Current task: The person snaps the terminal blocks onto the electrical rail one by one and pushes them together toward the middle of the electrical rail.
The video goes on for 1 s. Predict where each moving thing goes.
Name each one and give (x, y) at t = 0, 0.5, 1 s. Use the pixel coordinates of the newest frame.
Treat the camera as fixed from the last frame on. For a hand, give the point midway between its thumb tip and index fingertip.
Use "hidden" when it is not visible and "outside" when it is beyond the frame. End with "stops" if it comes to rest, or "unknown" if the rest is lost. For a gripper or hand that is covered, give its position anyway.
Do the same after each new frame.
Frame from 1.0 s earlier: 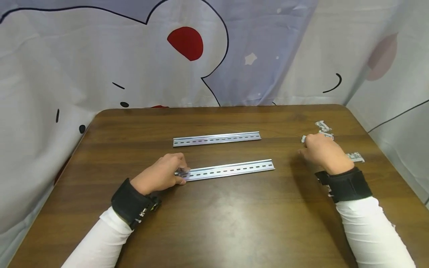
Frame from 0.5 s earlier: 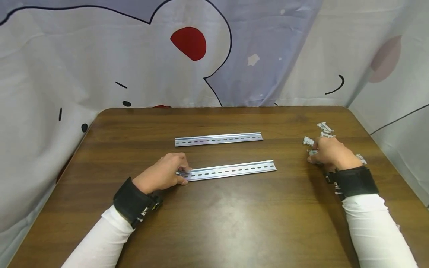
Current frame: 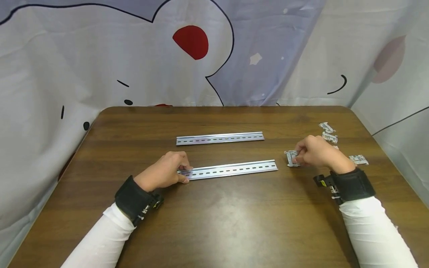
gray terminal block: (292, 158) (276, 163) (271, 163)
right hand: (291, 160) (273, 160) (270, 159)

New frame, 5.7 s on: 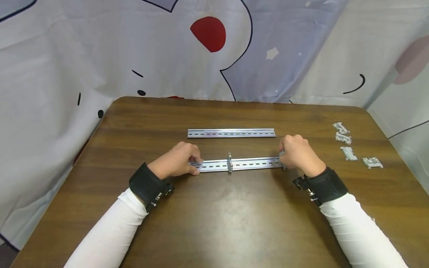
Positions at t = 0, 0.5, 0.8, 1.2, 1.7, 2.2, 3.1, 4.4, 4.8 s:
gray terminal block: (283, 160) (277, 160) (256, 162) (237, 163) (233, 163) stops
gray terminal block: (349, 153) (349, 153) (349, 153) (349, 153) (349, 153) (349, 153) (349, 154) (306, 166) (287, 160)
right hand: (281, 155) (272, 155) (252, 157) (234, 158) (232, 157) (258, 147) (343, 144) (300, 163) (281, 157)

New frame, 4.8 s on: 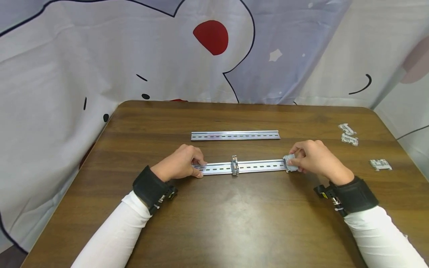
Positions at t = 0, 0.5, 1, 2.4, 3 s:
slotted metal DIN rail: (243, 167) (242, 167) (242, 167) (242, 167) (239, 151)
gray terminal block: (234, 165) (234, 165) (234, 165) (234, 165) (230, 148)
gray terminal block: (237, 165) (237, 165) (237, 165) (237, 165) (232, 148)
gray terminal block: (291, 162) (287, 162) (287, 164) (238, 166) (235, 148)
left hand: (202, 170) (203, 171) (202, 170) (202, 171) (201, 150)
right hand: (285, 160) (285, 157) (279, 156) (246, 161) (270, 150)

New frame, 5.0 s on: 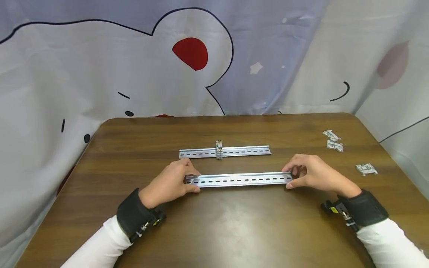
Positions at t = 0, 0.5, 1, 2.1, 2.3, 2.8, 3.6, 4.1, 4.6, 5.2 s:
gray terminal block: (367, 169) (367, 169) hidden (361, 167) (361, 167) (358, 165) (353, 163) (339, 160) (320, 165) (294, 177)
right hand: (281, 178) (287, 174) (320, 157) (361, 168) (360, 170) (354, 161) (344, 159) (330, 156) (311, 160) (288, 173)

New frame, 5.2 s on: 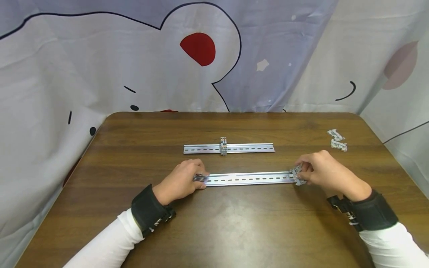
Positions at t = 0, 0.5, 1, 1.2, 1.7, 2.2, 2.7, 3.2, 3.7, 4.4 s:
gray terminal block: (298, 175) (292, 174) (292, 175) (293, 175) (276, 175) (254, 176) (232, 177) stops
right hand: (292, 171) (290, 169) (286, 168) (288, 168) (272, 170) (250, 171) (229, 172) (231, 170) (254, 154) (290, 137)

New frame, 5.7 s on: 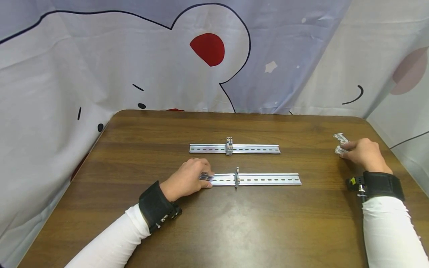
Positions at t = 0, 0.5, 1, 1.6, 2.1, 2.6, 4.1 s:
gray terminal block: (343, 151) (347, 148) (345, 150) (345, 153) (339, 155) (334, 158) (298, 179)
right hand: (337, 149) (343, 143) (344, 145) (341, 150) (334, 153) (328, 155) (296, 169)

